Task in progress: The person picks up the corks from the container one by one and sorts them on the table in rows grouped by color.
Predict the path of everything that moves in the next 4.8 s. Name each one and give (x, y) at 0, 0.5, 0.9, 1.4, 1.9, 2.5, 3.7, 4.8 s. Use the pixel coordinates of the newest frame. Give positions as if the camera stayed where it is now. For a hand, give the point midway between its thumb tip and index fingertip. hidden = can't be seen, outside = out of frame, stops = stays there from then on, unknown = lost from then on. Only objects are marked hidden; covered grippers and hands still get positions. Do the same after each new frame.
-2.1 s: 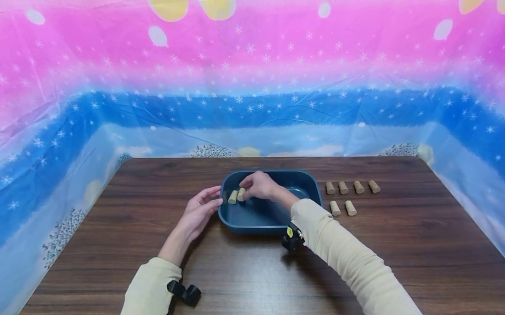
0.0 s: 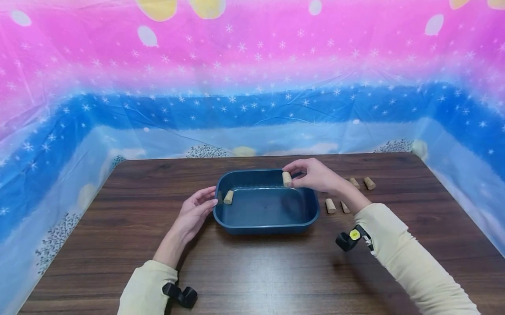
light tan cork: (287, 179) (305, 178) (319, 181) (340, 183) (356, 190) (364, 200) (363, 204) (365, 205)
right hand: (280, 176) (297, 176) (312, 179) (331, 180) (346, 188) (353, 197) stops

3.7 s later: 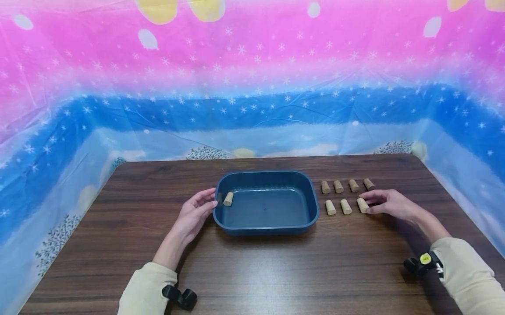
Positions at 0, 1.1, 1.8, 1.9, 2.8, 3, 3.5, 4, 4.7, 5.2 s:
right hand: (352, 201) (353, 201) (353, 201) (353, 202) (360, 197) (355, 192) (329, 184) (291, 185) (253, 185) (236, 185)

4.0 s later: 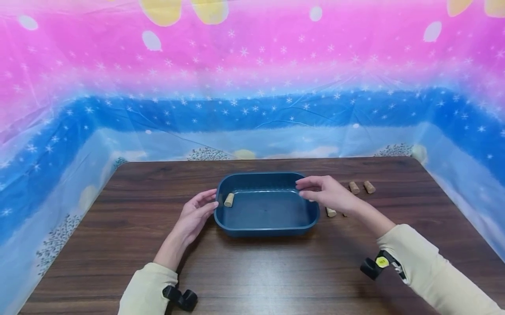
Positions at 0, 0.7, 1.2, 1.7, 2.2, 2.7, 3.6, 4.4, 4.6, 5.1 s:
light tan cork: (229, 200) (229, 200) (229, 200) (229, 200) (229, 200) (229, 200) (239, 190) (266, 187) (273, 185) (295, 182)
right hand: (292, 186) (254, 186) (237, 186) (228, 191) (224, 196) (223, 195) (234, 187) (260, 185) (267, 183) (288, 180)

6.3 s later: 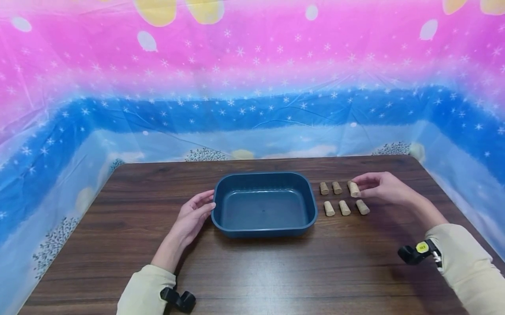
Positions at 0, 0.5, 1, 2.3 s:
light tan cork: (354, 189) (372, 197) (377, 205) (379, 207)
right hand: (345, 186) (362, 194) (366, 201) (366, 202)

